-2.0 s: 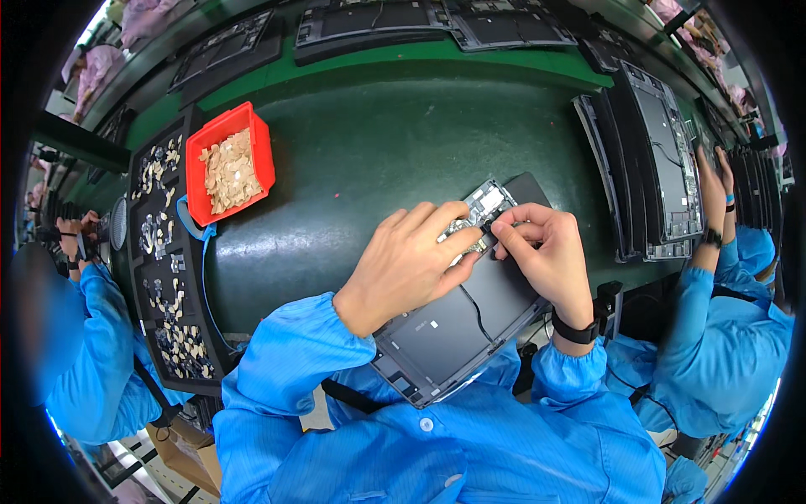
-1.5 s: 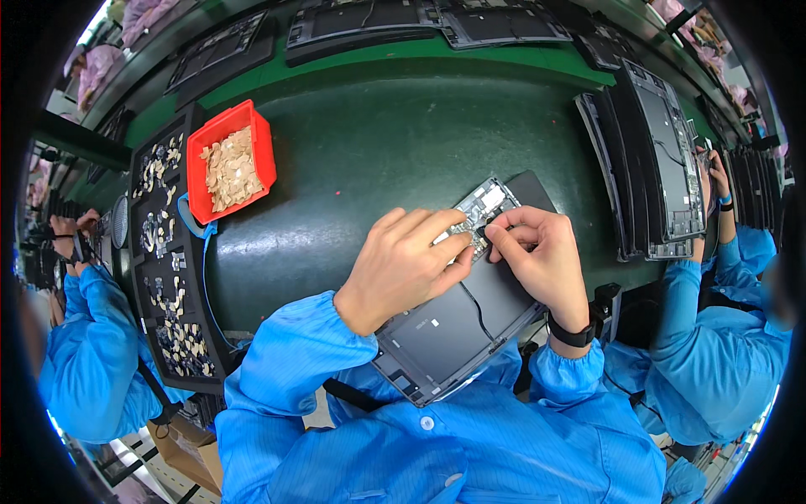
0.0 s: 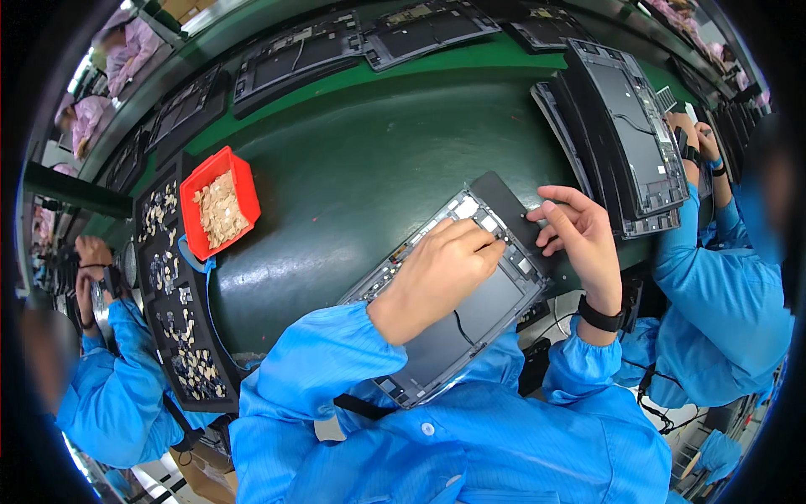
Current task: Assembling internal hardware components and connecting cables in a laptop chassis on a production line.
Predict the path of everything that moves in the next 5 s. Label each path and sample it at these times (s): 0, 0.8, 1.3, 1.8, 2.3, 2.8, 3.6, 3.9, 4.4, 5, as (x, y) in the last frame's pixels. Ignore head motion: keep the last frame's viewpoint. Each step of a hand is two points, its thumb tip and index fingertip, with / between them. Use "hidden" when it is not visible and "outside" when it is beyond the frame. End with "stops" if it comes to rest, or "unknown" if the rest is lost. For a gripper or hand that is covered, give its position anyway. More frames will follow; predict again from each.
open gray laptop chassis on foam pad: (443, 300) (444, 298) (426, 294) (413, 299) (466, 275) (451, 198) (209, 73) stops
open gray laptop chassis on foam pad: (298, 55) (298, 55) (298, 55) (298, 55) (268, 68) (264, 60) (375, 142) (450, 192) (443, 206) (443, 206)
small black flex cable: hidden hidden hidden hidden hidden hidden hidden hidden (142, 172) (359, 147)
left hand: (494, 262)/(500, 247) (496, 254)/(500, 239) (513, 299)/(492, 233) (503, 340)/(490, 275) (240, 90)/(205, 104) (220, 114)/(218, 70) (202, 230)/(200, 221) (179, 197)/(172, 181) (145, 171)/(147, 169) (360, 182)/(364, 152)
right hand: (545, 207)/(538, 191) (534, 222)/(538, 205) (522, 225)/(528, 211) (512, 245)/(524, 236) (563, 251)/(566, 228) (571, 201)/(569, 180) (474, 128)/(462, 113) (522, 199)/(523, 180) (524, 181)/(527, 146) (372, 165)/(359, 123)

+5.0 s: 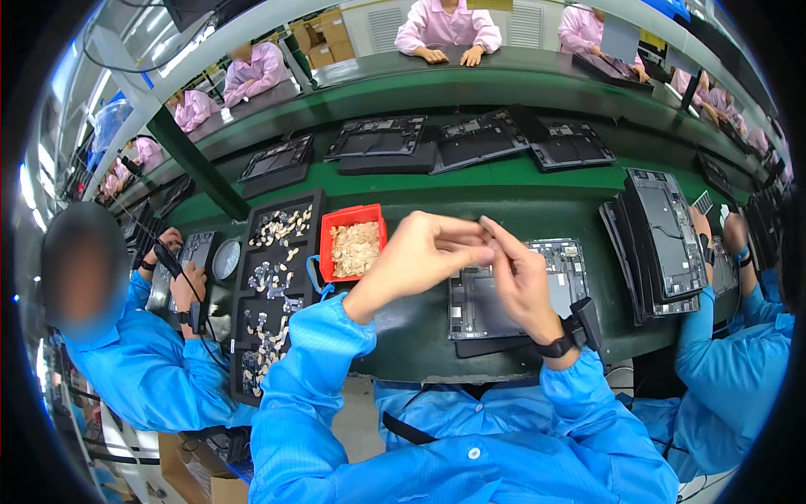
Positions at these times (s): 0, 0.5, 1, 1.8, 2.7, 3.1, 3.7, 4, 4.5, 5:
open gray laptop chassis on foam pad: (519, 290) (519, 290) (519, 290) (519, 290) (519, 290) (523, 294) (512, 343) stops
small black flex cable: (485, 234) (477, 244) (468, 252) (447, 261) (472, 239) (595, 276) (554, 297) stops
left hand: (485, 257)/(487, 238) (460, 237)/(461, 226) (460, 250)/(462, 248) (438, 268)/(436, 253) (468, 260)/(472, 267) (548, 272)/(566, 249) (534, 318)/(545, 298) stops
right hand: (489, 248)/(486, 218) (488, 254)/(473, 242) (480, 249)/(464, 244) (451, 268)/(436, 263) (482, 266)/(478, 244) (597, 274)/(596, 262) (562, 295)/(562, 297) stops

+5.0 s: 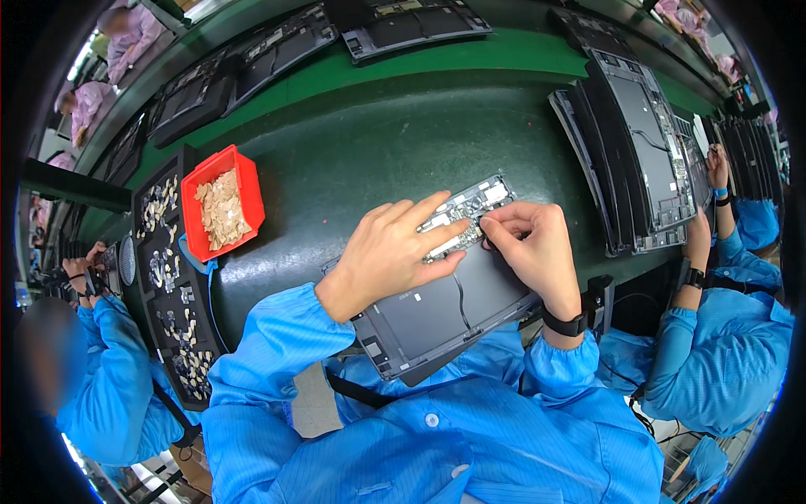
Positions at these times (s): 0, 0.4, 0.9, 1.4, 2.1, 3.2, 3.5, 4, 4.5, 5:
open gray laptop chassis on foam pad: (435, 282) (434, 280) (434, 282) (434, 282) (434, 282) (444, 277) (448, 275) (450, 277) (437, 265) (408, 251)
left hand: (453, 255)/(463, 226) (451, 253)/(469, 221) (448, 256)/(468, 231) (448, 256)/(468, 230) (449, 256)/(464, 233) (510, 255)/(515, 242) (508, 256)/(511, 244) (512, 256)/(516, 244) (506, 321)/(504, 255) (495, 296)/(504, 226)
right hand: (490, 223)/(489, 221) (491, 219)/(488, 221) (491, 222)/(490, 223) (489, 224)/(489, 224) (489, 223)/(486, 224) (555, 198)/(561, 193) (545, 213)/(549, 207) (544, 215)/(548, 208) (544, 240)/(544, 240) (530, 216)/(521, 214)

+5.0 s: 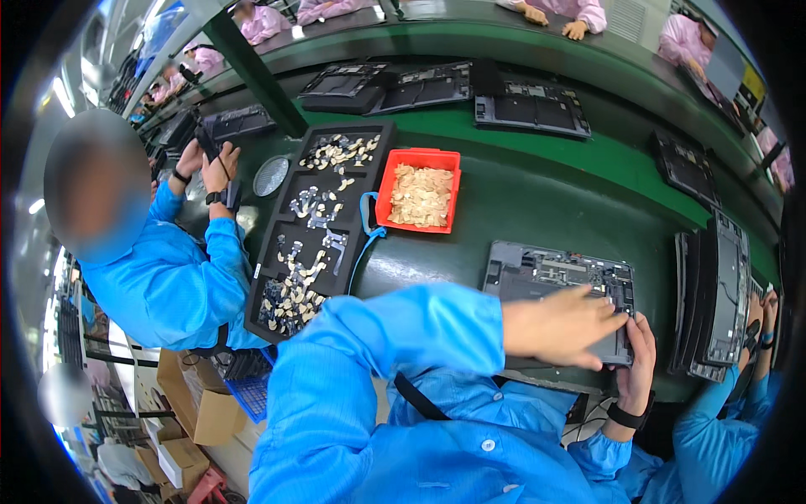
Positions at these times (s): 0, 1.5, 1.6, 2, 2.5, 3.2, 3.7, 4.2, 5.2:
open gray laptop chassis on foam pad: (558, 302) (620, 123) stops
open gray laptop chassis on foam pad: (424, 88) (579, 289) (574, 288) (571, 279) (581, 276) stops
small black flex cable: hidden hidden hidden hidden (373, 139) (455, 146) (532, 218) (534, 223) (534, 238)
left hand: (593, 364)/(621, 316) (536, 325)/(583, 289) (522, 313)/(564, 271) (374, 155)/(369, 142) (373, 146)/(373, 134) (429, 127)/(426, 109) (530, 228)/(533, 196) (526, 229)/(531, 212) (523, 250)/(530, 238)
right hand: (634, 319)/(627, 315) (654, 323)/(648, 301) (648, 328)/(642, 307) (653, 327)/(658, 312) (653, 322)/(677, 297) (557, 250)/(559, 219) (535, 234)/(529, 214) (536, 239)/(529, 223) (530, 252)/(519, 244)

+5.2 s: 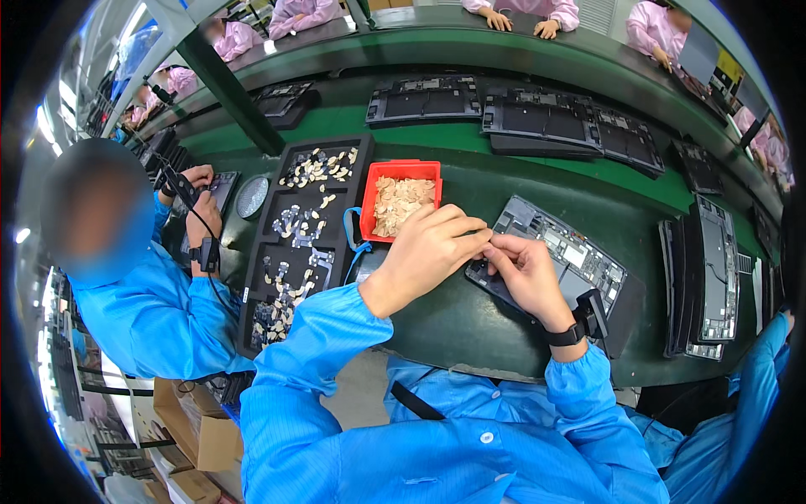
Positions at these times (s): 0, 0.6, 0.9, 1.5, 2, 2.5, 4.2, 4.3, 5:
open gray laptop chassis on foam pad: (424, 101) (424, 101) (424, 101) (424, 101) (400, 100) (397, 100) hidden hidden hidden
red plastic bin of paper scraps: (402, 200) (402, 200) (402, 200) (417, 204) (434, 205) stops
small black flex cable: (489, 236) (481, 229) (486, 221) (508, 226) (571, 335) hidden hidden hidden hidden
blue anti-static wrist strap with coiled cord: (354, 232) (354, 232) (354, 232) (361, 254) (367, 363) (367, 363) (367, 363) (367, 363) (364, 389)
left hand: (478, 249)/(484, 236) (440, 209)/(439, 200) (445, 211)/(436, 202) (499, 245)/(488, 253) (380, 114)/(326, 103) (346, 100)/(343, 107) (431, 356)/(449, 365) (428, 330)/(448, 337) (379, 393)/(382, 393)
right hand: (487, 250)/(476, 243) (492, 245)/(483, 233) (497, 242)/(491, 223) (512, 230)/(502, 215) (570, 333)/(567, 328) (559, 362)/(559, 355) (492, 436)/(491, 428) (481, 438)/(481, 431) (444, 393)/(449, 388)

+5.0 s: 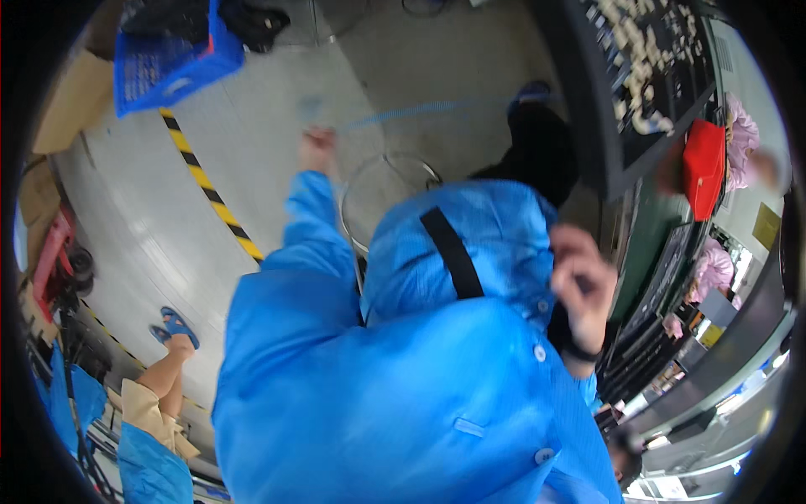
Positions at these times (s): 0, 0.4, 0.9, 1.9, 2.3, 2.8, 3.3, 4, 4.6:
open gray laptop chassis on foam pad: (657, 280) (657, 280) (657, 280) (657, 280) (657, 280) (645, 304) (649, 321) (635, 318) (637, 316)
small black flex cable: hidden hidden hidden (615, 344) (603, 333) (615, 329) (631, 317) (614, 315) hidden
blue anti-static wrist strap with coiled cord: (312, 116) (228, 200) (617, 212) hidden hidden hidden hidden hidden hidden
left hand: (302, 128)/(306, 132) (228, 162)/(240, 162) (600, 187)/(616, 177) (545, 288)/(561, 271) (638, 252)/(680, 213) (614, 285)/(636, 234) (626, 299)/(651, 294) (613, 307)/(624, 312) (610, 306)/(624, 308)
right hand: (553, 279)/(557, 275) (585, 203)/(590, 200) (535, 251)/(536, 246) (603, 354)/(610, 349) (602, 338)/(604, 330) (617, 332)/(620, 321) (631, 321)/(630, 319) (616, 321)/(613, 320) unknown

